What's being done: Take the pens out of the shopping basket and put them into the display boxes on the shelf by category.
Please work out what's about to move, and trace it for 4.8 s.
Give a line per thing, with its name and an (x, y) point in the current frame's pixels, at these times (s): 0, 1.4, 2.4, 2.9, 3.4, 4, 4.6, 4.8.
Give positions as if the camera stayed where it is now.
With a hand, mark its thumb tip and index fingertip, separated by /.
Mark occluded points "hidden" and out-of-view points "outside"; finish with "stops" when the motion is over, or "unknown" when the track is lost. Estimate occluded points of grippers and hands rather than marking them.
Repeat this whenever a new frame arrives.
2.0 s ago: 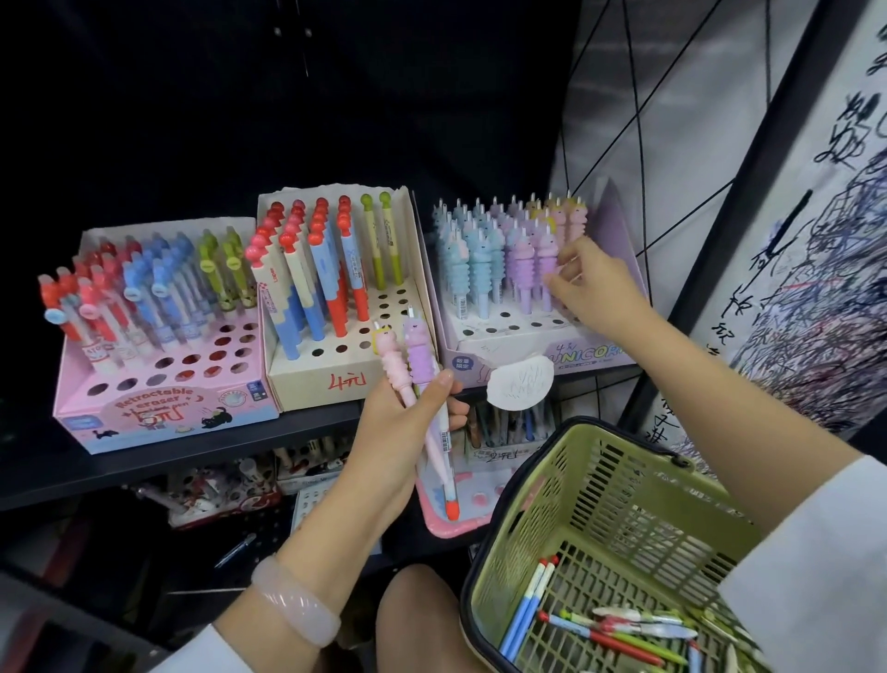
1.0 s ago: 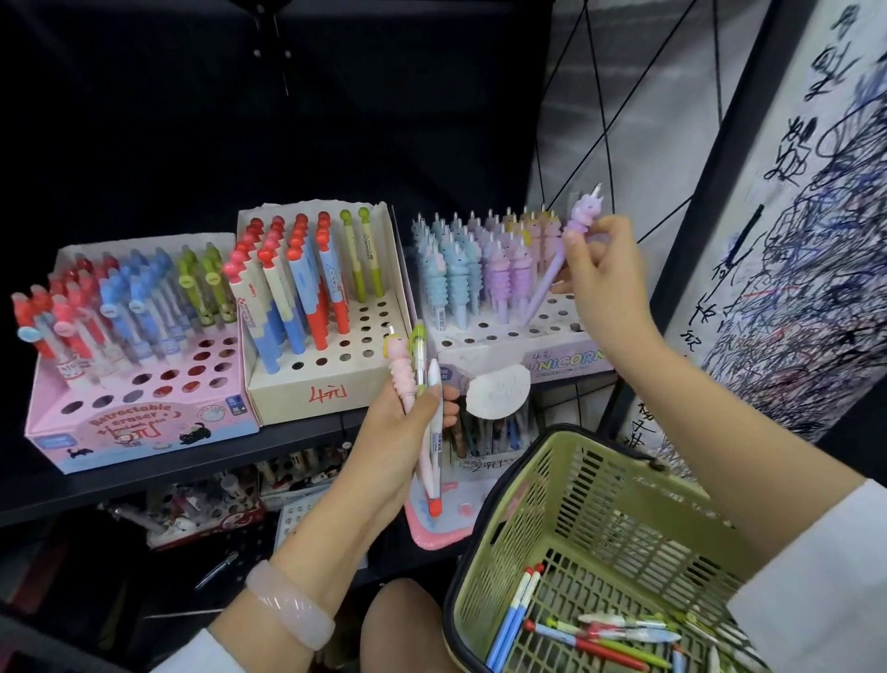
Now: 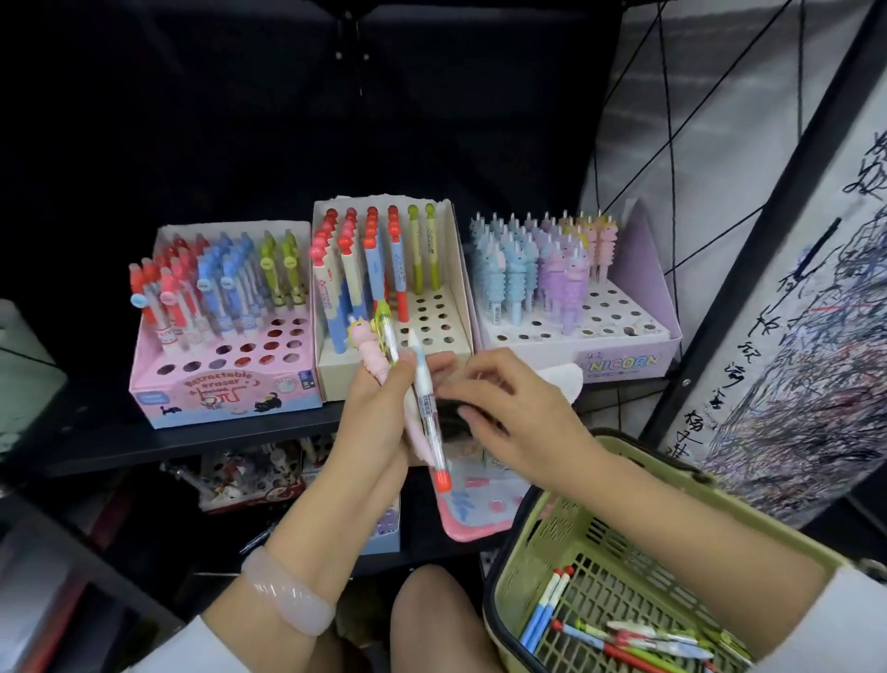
pink unicorn pen: (388, 382) (67, 467) (154, 413) (185, 397) (249, 351) (630, 222) (601, 235) (610, 233)
white pen with red top: (428, 412) (135, 315) (139, 324) stops
white pen with green clip: (392, 354) (70, 430) (238, 250) (256, 280) (264, 282) (274, 284) stops
left hand: (409, 346)/(440, 350) (87, 419)/(102, 421) (175, 375)/(187, 364) (182, 369)/(199, 362) (261, 341)/(253, 320) (501, 319)/(508, 291) (526, 319)/(536, 291) (526, 320)/(540, 290)
right hand: (459, 399)/(435, 387) (111, 292)/(157, 307) (247, 209)/(247, 192) (263, 246)/(273, 237) (232, 302)/(246, 293) (648, 169)/(662, 158) (608, 203)/(617, 190) (615, 198)/(622, 187)

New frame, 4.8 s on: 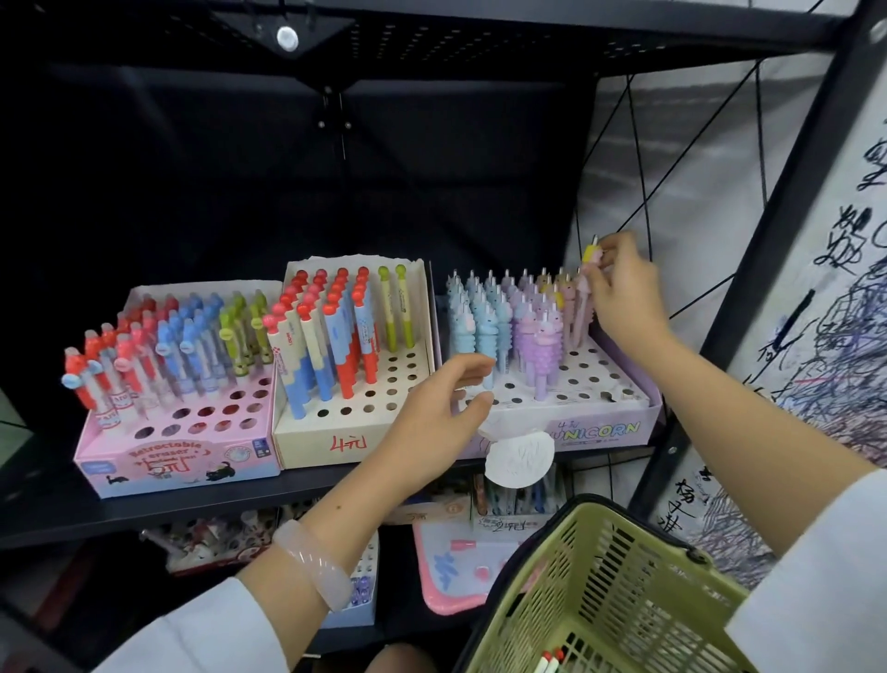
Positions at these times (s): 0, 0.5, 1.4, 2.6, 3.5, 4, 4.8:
pink unicorn pen: (583, 294) (575, 313) stops
green ball-top pen: hidden hidden hidden outside outside outside (641, 622)
white pen with red top and blue clip: hidden hidden hidden outside (595, 587) (572, 589) (538, 598)
white pen with pink top: hidden hidden hidden outside (570, 557) (553, 571) (516, 587)
red and light blue pen: hidden hidden hidden (571, 607) (541, 627) (539, 635) (526, 660)
green ball-top pen: hidden hidden hidden (577, 660) (521, 653) (524, 657) outside
left hand: (490, 388)/(502, 358) (496, 390)/(506, 359) (591, 657)/(600, 635) (584, 595)/(605, 625) (570, 595)/(578, 639) (574, 632)/(576, 643) (558, 620)/(566, 634)
right hand: (587, 260)/(595, 248) (572, 297)/(583, 285) outside outside (564, 551)/(540, 555) (596, 553)/(534, 547) (751, 568)/(719, 564)

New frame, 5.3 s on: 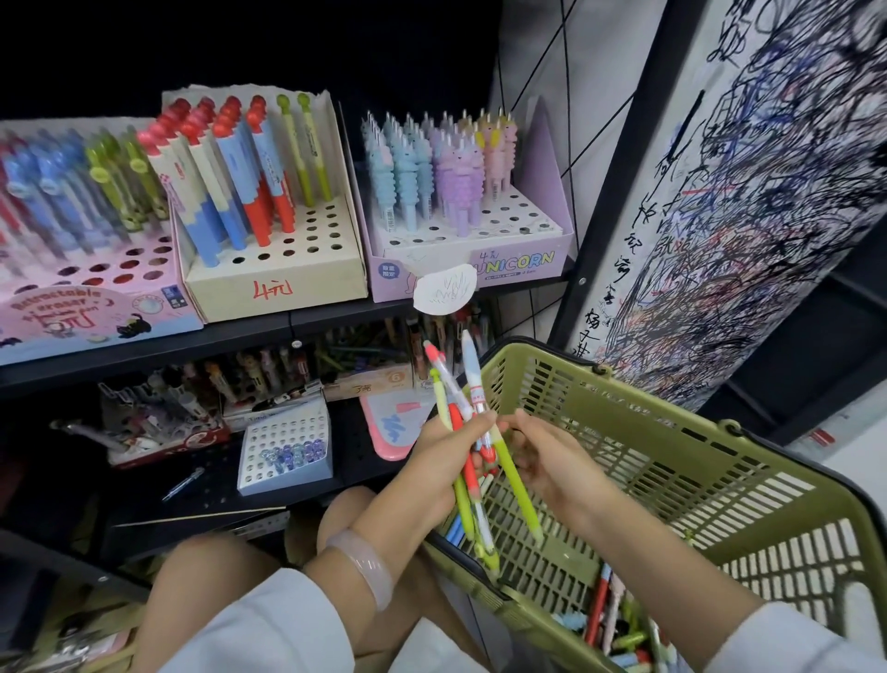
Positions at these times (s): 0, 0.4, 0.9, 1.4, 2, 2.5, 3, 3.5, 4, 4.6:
green ball-top pen: (514, 479) (468, 415) (335, 127) (301, 158) (274, 146) stops
white pen with red top and blue clip: (478, 397) (444, 372) (276, 281) (255, 276) (262, 302) (183, 220) outside outside outside outside
white pen with pink top: (455, 391) (421, 364) (245, 275) (222, 267) (206, 284) (116, 300) outside outside outside (18, 194)
red and light blue pen: (463, 444) (427, 424) (256, 339) (228, 323) (210, 315) (135, 336) outside outside outside outside
white pen with green clip: (484, 527) (440, 507) (267, 437) (235, 424) (231, 430) (178, 441) (48, 479) (35, 488) outside (20, 483)
green ball-top pen: (453, 455) (415, 431) (240, 355) (214, 349) (199, 349) (127, 368) outside outside outside outside
left hand: (491, 412)/(498, 426) (459, 388)/(458, 403) (288, 299)/(300, 327) (261, 290)/(271, 309) (229, 275)/(268, 312) (165, 295)/(182, 323) outside/(8, 351) outside/(19, 367) (12, 338)/outside outside/(3, 343)
right hand: (510, 414)/(486, 430) (474, 355)/(468, 372) (351, 74)/(352, 84) (299, 130)/(307, 140) (284, 251)/(262, 241) (166, 238)/(142, 217) outside outside outside (30, 133)/(21, 142)

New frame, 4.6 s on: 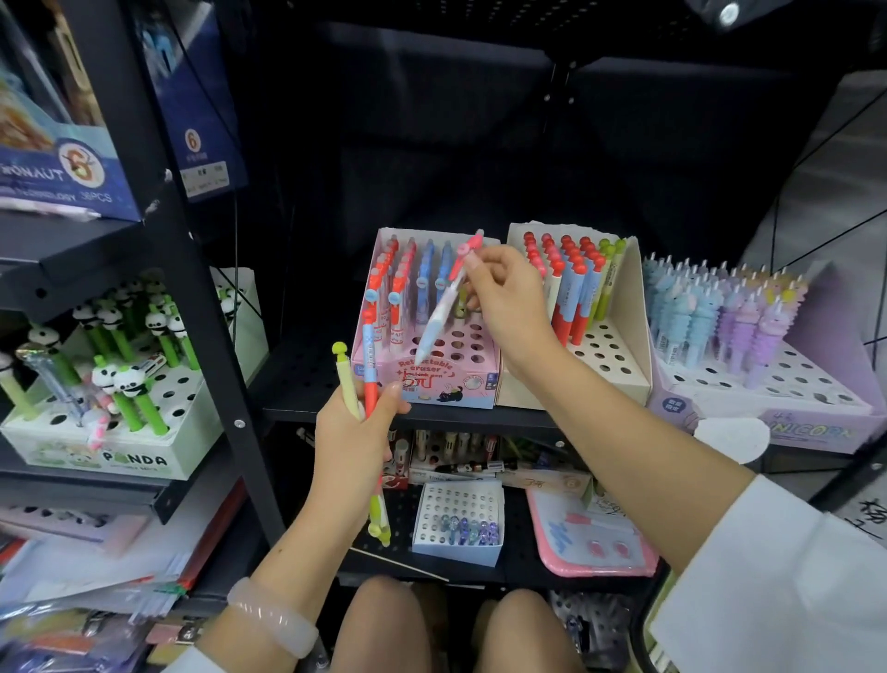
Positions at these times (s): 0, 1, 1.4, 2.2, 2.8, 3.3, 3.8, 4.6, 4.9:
white pen with pink top: (449, 296) (417, 310) stops
red and light blue pen: (370, 382) (423, 372) (611, 293) (565, 305) stops
white pen with green clip: (381, 506) (421, 492) (488, 475) (520, 458) (568, 360) (496, 265) (482, 288) (489, 292) (489, 292)
green ball-top pen: (358, 430) (403, 429) (463, 433) (494, 413) (487, 440) (408, 422) (414, 421) (534, 364) (667, 258)
left hand: (392, 379)/(395, 393) (427, 374)/(452, 403) (486, 385)/(505, 389) (510, 363)/(541, 376) (517, 390)/(534, 397) (428, 364)/(440, 376) (417, 371)/(436, 381) (530, 362)/(534, 355) (571, 376)/(577, 339)
right hand: (467, 256)/(460, 262) (421, 331)/(420, 339) (640, 251)/(635, 259) (580, 351)/(582, 344) (573, 354)/(586, 348) (513, 219)/(515, 219) (482, 252)/(494, 247) (534, 326)/(545, 348) (681, 227)/(678, 245)

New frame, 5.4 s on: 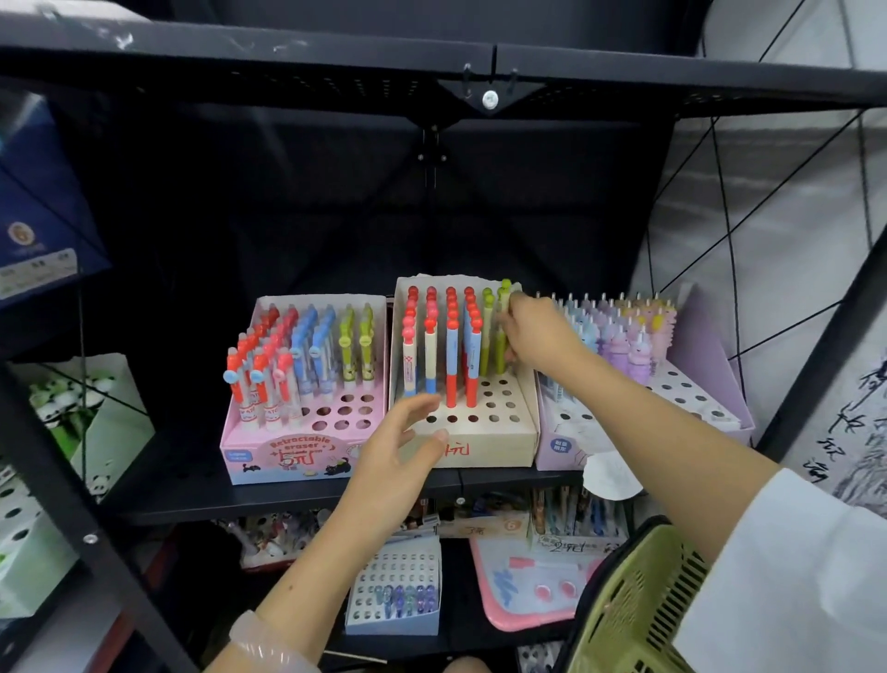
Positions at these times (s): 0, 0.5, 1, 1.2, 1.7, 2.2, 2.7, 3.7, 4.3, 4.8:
blue and white pen: hidden hidden hidden hidden hidden outside outside outside (374, 522) (236, 396)
white pen with red top and blue clip: hidden hidden hidden hidden hidden hidden hidden (632, 605) (361, 485) (252, 510)
bunch of assorted pens: hidden hidden hidden hidden outside outside outside (616, 610) (339, 492) (226, 497)
left hand: (446, 427)/(448, 393) (484, 449)/(491, 416) outside outside outside outside outside (663, 598)/(680, 606) (365, 454)/(378, 468) (255, 462)/(260, 466)
right hand: (508, 313)/(511, 319) (500, 356)/(495, 349) outside outside outside outside (741, 599)/(722, 590) (651, 558)/(638, 560) (416, 398)/(425, 402) (298, 338)/(316, 336)

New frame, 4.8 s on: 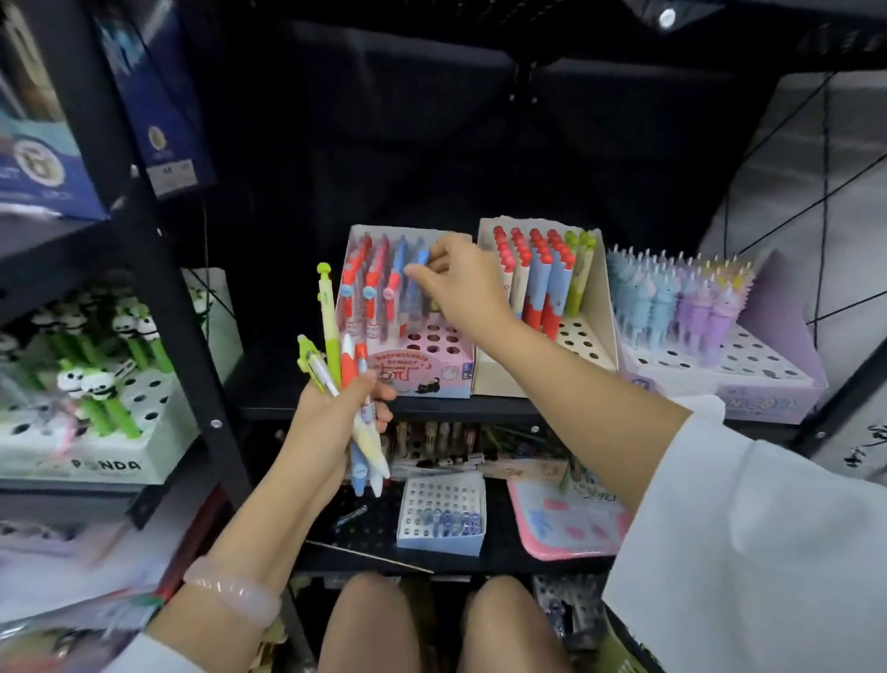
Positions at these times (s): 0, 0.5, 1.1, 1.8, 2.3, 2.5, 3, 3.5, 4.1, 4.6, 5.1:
blue and white pen: (416, 284) (398, 281) (411, 284) (411, 284) (411, 284) (411, 284) (411, 284) (411, 284) (411, 284) hidden hidden
white pen with red top and blue clip: (367, 409) (376, 403) (378, 403) (416, 387) (441, 375) (451, 371) (443, 378) (414, 359) (430, 291) (419, 304) (413, 309)
bunch of assorted pens: (345, 395) (347, 383) (349, 388) (372, 387) (391, 371) (411, 376) (404, 375) (379, 373) (350, 381) (347, 379) (338, 378)
left hand: (370, 368)/(375, 371) (374, 361)/(383, 365) (376, 365)/(384, 368) (408, 373)/(415, 368) (421, 354)/(431, 341) (442, 363)/(445, 373) (438, 375)/(438, 384) (414, 356)/(409, 363) (358, 345)/(376, 367) (344, 338)/(366, 354) (328, 333)/(363, 334)
right hand: (407, 261)/(421, 262) (398, 290)/(402, 311) (407, 298)/(399, 305) (411, 345)/(405, 344) (442, 309)/(422, 309) (465, 299)/(448, 292) (471, 284)/(442, 287) (415, 313)/(412, 307) (448, 249)/(441, 239) (422, 270)/(418, 266) (413, 323)/(411, 319)

